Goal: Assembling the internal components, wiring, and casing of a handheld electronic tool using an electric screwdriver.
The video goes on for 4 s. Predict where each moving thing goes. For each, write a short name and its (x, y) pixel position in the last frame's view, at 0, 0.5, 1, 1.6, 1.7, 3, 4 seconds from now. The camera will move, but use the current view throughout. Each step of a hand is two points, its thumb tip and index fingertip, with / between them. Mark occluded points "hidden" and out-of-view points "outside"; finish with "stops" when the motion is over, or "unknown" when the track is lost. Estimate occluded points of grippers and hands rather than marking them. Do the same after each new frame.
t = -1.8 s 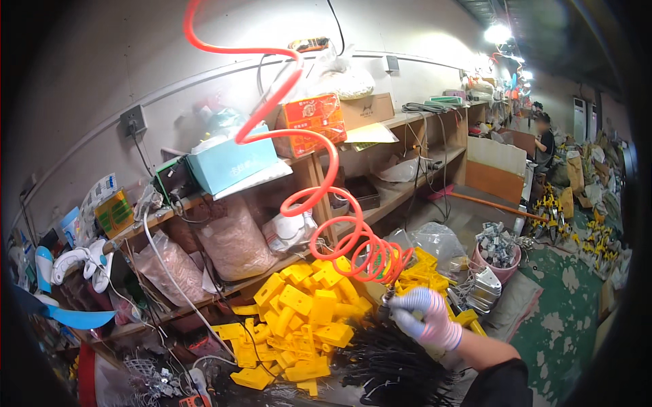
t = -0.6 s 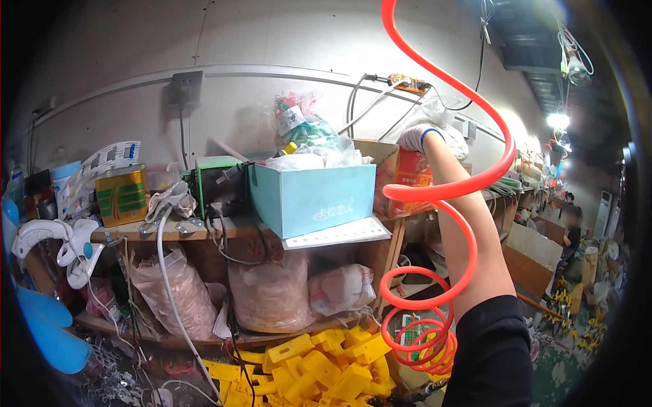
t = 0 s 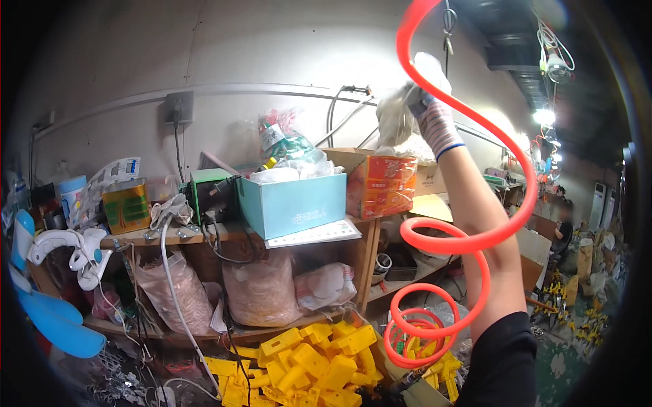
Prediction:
clear plastic bag of white sleeves: (405, 114) (554, 314) outside outside outside outside outside
right hand: (420, 83)/(423, 75) (430, 267)/(417, 237) outside outside outside outside outside

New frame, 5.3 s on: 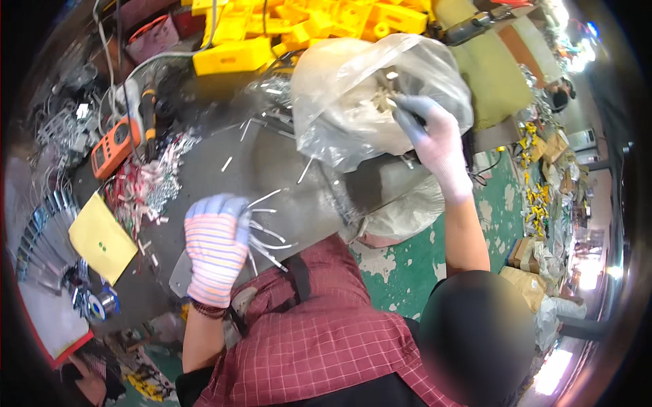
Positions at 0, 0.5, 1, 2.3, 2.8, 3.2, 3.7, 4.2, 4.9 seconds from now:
grey metal heating plate with wires: (183, 273) (189, 264) (184, 268) (208, 247) (186, 264) stops
short white insulating sleeve: (392, 103) (308, 191) (270, 202) (218, 219) hidden hidden hidden hidden hidden
short white insulating sleeve: hidden hidden hidden hidden hidden hidden hidden (340, 210) (277, 214)
left hand: (244, 212)/(243, 202) (260, 208)/(258, 199) (255, 221)/(246, 204) (217, 270)/(196, 242) (265, 231)/(264, 219) (254, 229)/(253, 225) (254, 230)/(255, 218) (255, 224)/(257, 218) (259, 229)/(256, 214)
right hand: (398, 114)/(397, 101) (314, 201)/(319, 187) (289, 201)/(289, 191) (291, 197)/(288, 191) (292, 233)/(281, 197) (334, 201)/(338, 200) (376, 103)/(379, 91) (348, 218)/(346, 204) (297, 216)/(294, 204)

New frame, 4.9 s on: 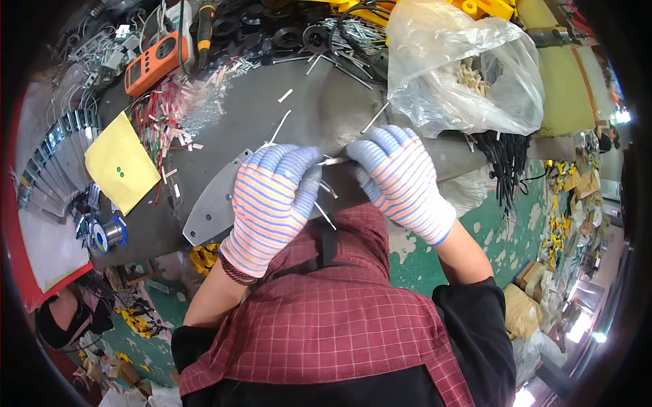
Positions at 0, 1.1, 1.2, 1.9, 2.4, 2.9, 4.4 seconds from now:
grey metal heating plate with wires: (218, 201) (238, 199) (236, 204) (174, 197) (168, 204) stops
grey metal heating plate with wires: hidden hidden hidden (235, 192) (247, 198) (210, 213) (211, 213)
short white insulating sleeve: hidden (272, 158) (280, 168) (179, 163) stops
short white insulating sleeve: (335, 161) (293, 182) (288, 194) (193, 171) stops
left hand: (311, 174)/(312, 155) (251, 231)/(229, 186) (255, 237)/(234, 187) (187, 207)/(167, 184) (251, 222)/(244, 181) (290, 185)/(292, 174) (304, 177)/(306, 168)
right hand: (356, 168)/(357, 154) (312, 179)/(309, 165) (323, 191)/(299, 178) (313, 142)/(317, 133) (322, 159)/(331, 152) (399, 154)/(405, 148) (379, 172)/(374, 167)

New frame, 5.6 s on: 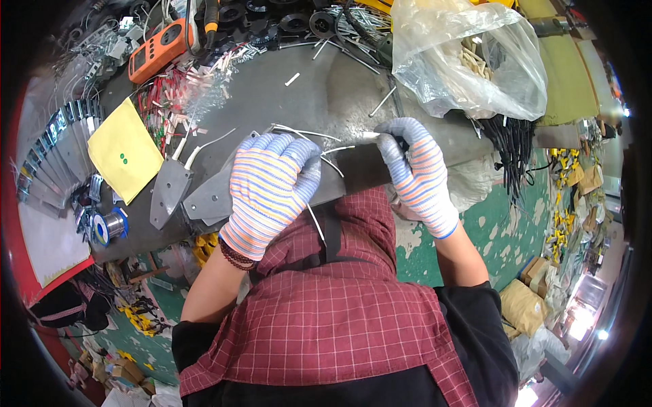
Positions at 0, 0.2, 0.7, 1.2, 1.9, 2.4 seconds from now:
grey metal heating plate with wires: (212, 196) (211, 196) (218, 193) (218, 194) (261, 186) (269, 207)
short white insulating sleeve: (371, 135) (322, 150) (380, 144) (368, 150) (307, 159) (306, 178)
left hand: (310, 164)/(311, 153) (310, 162)/(310, 153) (319, 164)/(320, 151) (320, 160)/(321, 151) (266, 213)/(256, 173) (282, 251)/(265, 195)
right hand: (378, 145)/(382, 135) (335, 156)/(338, 139) (385, 148)/(380, 148) (378, 156)/(374, 151) (316, 166)/(328, 160) (330, 184)/(316, 170)

